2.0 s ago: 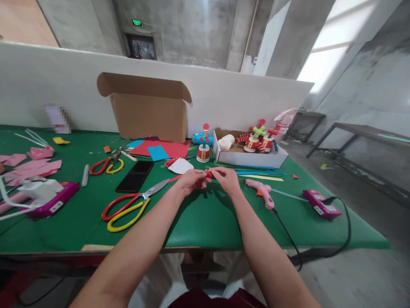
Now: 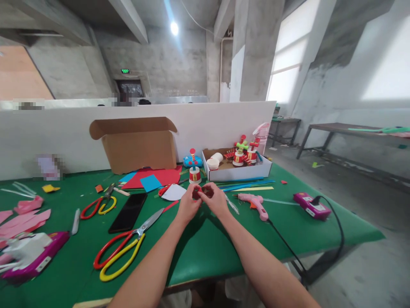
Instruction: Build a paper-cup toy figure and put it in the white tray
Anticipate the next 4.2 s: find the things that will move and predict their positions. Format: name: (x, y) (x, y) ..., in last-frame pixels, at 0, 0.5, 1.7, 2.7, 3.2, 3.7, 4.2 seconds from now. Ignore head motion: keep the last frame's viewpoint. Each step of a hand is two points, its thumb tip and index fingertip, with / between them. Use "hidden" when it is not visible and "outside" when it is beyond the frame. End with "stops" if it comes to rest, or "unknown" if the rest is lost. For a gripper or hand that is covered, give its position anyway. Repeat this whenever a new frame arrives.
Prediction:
left hand: (205, 197)/(202, 189) (204, 190)/(202, 186) (199, 188)/(197, 186) (201, 193)/(200, 183) stops
right hand: (199, 192)/(202, 190) (200, 192)/(199, 184) (206, 185)/(204, 184) (203, 186)/(202, 186) (200, 190)/(202, 184) (200, 191)/(197, 182) (200, 192)/(198, 183)

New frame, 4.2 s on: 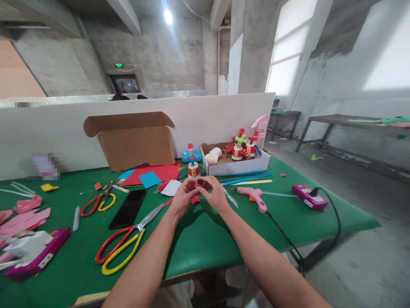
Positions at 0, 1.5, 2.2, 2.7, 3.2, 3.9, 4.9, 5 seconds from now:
small red paper roll: (196, 184) (186, 181) (194, 185) (191, 184) (181, 178) (193, 186) (195, 184) (196, 184)
left hand: (201, 188)/(197, 182) (183, 178)/(188, 178) (193, 181)/(196, 182) (190, 179)/(193, 180) (177, 176)/(182, 177) (192, 180)/(194, 183) (194, 180)/(194, 182) (195, 181)/(195, 182)
right hand: (198, 186)/(196, 178) (227, 173)/(227, 177) (200, 184)/(200, 183) (212, 178)/(211, 181) (206, 182)/(208, 182) (196, 189)/(194, 187) (197, 186)/(196, 185) (198, 185)/(197, 185)

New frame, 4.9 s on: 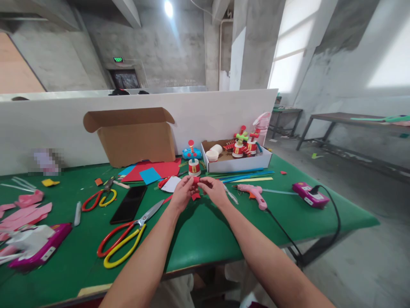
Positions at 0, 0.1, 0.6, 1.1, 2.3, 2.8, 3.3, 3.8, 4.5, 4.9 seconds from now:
left hand: (195, 177)/(195, 179) (196, 177)/(195, 179) (197, 179)/(197, 178) (199, 180)/(197, 177) (200, 182)/(198, 183) (201, 184)/(201, 183) (202, 184)/(202, 184) (203, 185)/(203, 186) (200, 181)/(201, 184) (200, 183)/(200, 183)
right hand: (198, 183)/(197, 182) (199, 182)/(197, 181) (200, 182)/(199, 183) (204, 177)/(202, 180) (203, 180)/(201, 177) (199, 183)/(198, 181) stops

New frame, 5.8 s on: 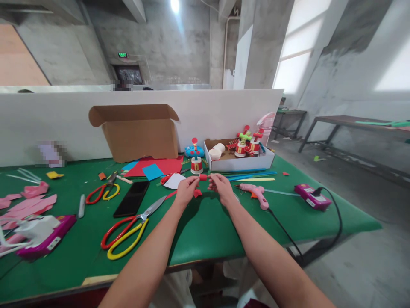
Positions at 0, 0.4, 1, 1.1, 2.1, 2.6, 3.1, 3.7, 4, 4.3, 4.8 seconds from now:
small red paper roll: (203, 177) (204, 177) (207, 174) (207, 176) (203, 177) (202, 179) (202, 180) (206, 184) stops
left hand: (201, 179)/(202, 180) (204, 181)/(205, 182) (202, 179)/(201, 173) (205, 181)/(202, 171) (203, 181)/(201, 174) (205, 183)/(204, 177) (205, 183)/(204, 178) (191, 174)/(188, 168) (196, 167)/(191, 158) (199, 166)/(196, 159) (201, 165)/(196, 160)
right hand: (208, 174)/(207, 176) (206, 177)/(206, 177) (211, 174)/(210, 174) (209, 174)/(208, 175) (202, 180)/(204, 175) (204, 179)/(205, 177) (204, 179)/(204, 178) (203, 185)/(204, 181) stops

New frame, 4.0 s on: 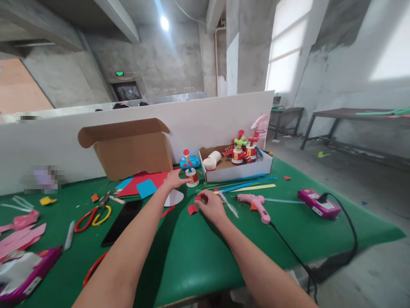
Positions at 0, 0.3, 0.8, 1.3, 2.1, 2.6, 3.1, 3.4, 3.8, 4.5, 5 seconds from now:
small red paper roll: (198, 198) (198, 198) (197, 200) (201, 202) (206, 204) stops
paper-cup figure with blue head: (191, 174) (192, 173) (192, 173) (171, 156) (164, 152) (172, 150) (177, 148) stops
pink hot glue gun: (256, 204) (256, 204) (256, 204) (256, 204) (253, 201) (237, 185) (214, 176) (216, 168) (211, 168) stops
left hand: (190, 179)/(185, 170) (194, 178)/(190, 170) (195, 176)/(190, 171) (177, 156)/(167, 153) (165, 147)/(163, 145) (153, 138)/(168, 140) (162, 141)/(176, 141) (160, 140)/(174, 140) (161, 140)/(176, 140) stops
right hand: (197, 200)/(197, 197) (197, 200)/(197, 197) (196, 200)/(197, 198) (203, 201)/(201, 198) (258, 210)/(260, 207) (238, 186)/(233, 196) (208, 188)/(203, 179) (211, 180)/(203, 176) (204, 180)/(199, 180) (203, 180)/(196, 179) (203, 180)/(198, 173)

